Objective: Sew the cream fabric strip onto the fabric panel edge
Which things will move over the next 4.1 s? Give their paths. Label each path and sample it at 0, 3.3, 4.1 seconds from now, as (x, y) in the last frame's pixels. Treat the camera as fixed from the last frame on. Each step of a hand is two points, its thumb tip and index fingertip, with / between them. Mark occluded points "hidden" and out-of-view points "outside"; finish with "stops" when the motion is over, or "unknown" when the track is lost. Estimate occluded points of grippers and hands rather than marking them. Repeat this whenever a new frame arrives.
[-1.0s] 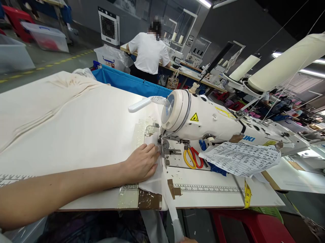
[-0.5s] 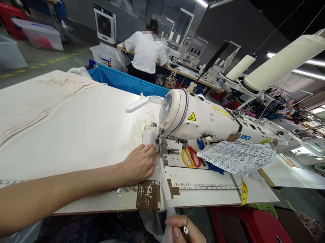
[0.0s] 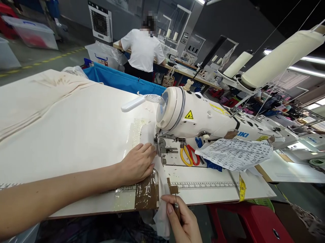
wooden-handled awl: (177, 206) (165, 174) (164, 166)
sheer white fabric panel: (161, 181) (158, 172) (156, 170)
left hand: (154, 164)/(156, 155) (152, 148)/(152, 147) (152, 144)/(154, 147)
right hand: (168, 201)/(161, 202) (169, 180)/(164, 174) (167, 167)/(162, 158)

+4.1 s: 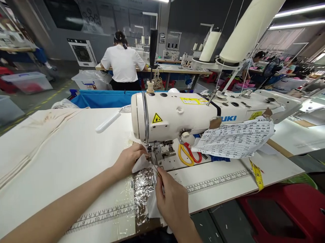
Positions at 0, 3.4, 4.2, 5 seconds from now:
wooden-handled awl: (159, 175) (175, 218) (165, 196) (155, 182)
sheer white fabric panel: (152, 182) (159, 218) (151, 208) (144, 195)
left hand: (144, 155)/(147, 157) (142, 161)/(151, 159) (143, 166)/(151, 162) (144, 165)/(149, 156)
right hand: (162, 176)/(157, 168) (165, 218)/(164, 216) (163, 197)/(157, 190) (159, 185)/(151, 179)

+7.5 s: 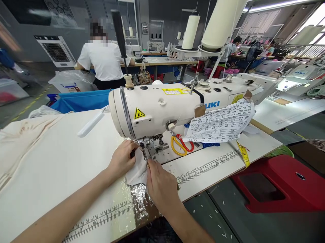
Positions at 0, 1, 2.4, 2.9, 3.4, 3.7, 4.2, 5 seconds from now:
wooden-handled awl: (147, 163) (155, 195) (156, 192) (152, 186) (149, 178) (151, 183) (175, 181) (176, 180)
sheer white fabric panel: (138, 172) (142, 191) (148, 194) (145, 185) (142, 179) (140, 179) (135, 154) (130, 149)
left hand: (135, 151)/(138, 151) (135, 157)/(144, 156) (142, 173)/(148, 159) (142, 173)/(148, 159) (136, 162)/(142, 153) (138, 163)/(143, 155) (146, 172)/(146, 160) (146, 174)/(147, 161)
right hand: (151, 169)/(147, 160) (159, 197)/(152, 188) (161, 200)/(152, 188) (157, 192)/(149, 183) (152, 181)/(146, 178) (150, 185)/(146, 185) (169, 183)/(167, 179) (168, 182)/(168, 179)

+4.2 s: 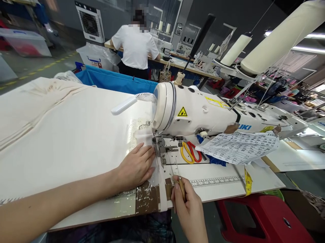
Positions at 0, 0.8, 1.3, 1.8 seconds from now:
wooden-handled awl: (181, 184) (181, 183) (181, 181) (156, 168)
sheer white fabric panel: (148, 145) (145, 139) (144, 137) (145, 133)
left hand: (154, 165)/(156, 154) (154, 168)/(157, 156) (153, 167)/(156, 154) (150, 159)/(154, 151)
right hand: (176, 183)/(171, 179) (176, 183)/(171, 179) (177, 184)/(177, 173) (155, 173)/(150, 169)

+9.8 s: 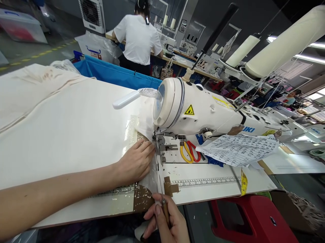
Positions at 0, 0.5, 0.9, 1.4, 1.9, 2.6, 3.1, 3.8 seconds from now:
wooden-handled awl: (165, 205) (171, 208) (167, 184) (164, 163) (160, 157) stops
sheer white fabric panel: (151, 179) (157, 178) (149, 177) (153, 167) (152, 159) (152, 158) (152, 155) (152, 155)
left hand: (150, 162)/(155, 151) (148, 154)/(154, 149) (147, 143)/(151, 146) (151, 144)/(151, 146) (154, 141)/(152, 143) stops

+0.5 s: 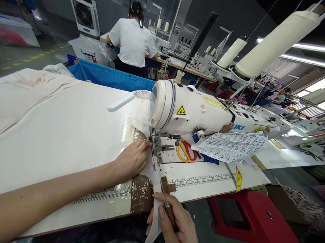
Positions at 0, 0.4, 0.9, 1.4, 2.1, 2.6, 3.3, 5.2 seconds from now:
wooden-handled awl: (168, 207) (164, 184) (160, 163) (157, 158) (157, 158) (156, 157) (157, 157) hidden
sheer white fabric panel: (154, 179) (146, 178) (150, 168) (148, 160) (149, 159) (148, 156) (148, 156) (156, 183)
left hand: (145, 155)/(151, 150) (144, 144)/(148, 147) (148, 145)/(147, 147) (150, 142)/(148, 144) (150, 142)/(147, 145) (152, 143)/(147, 145) (151, 143)/(147, 144) (142, 157)/(153, 153)

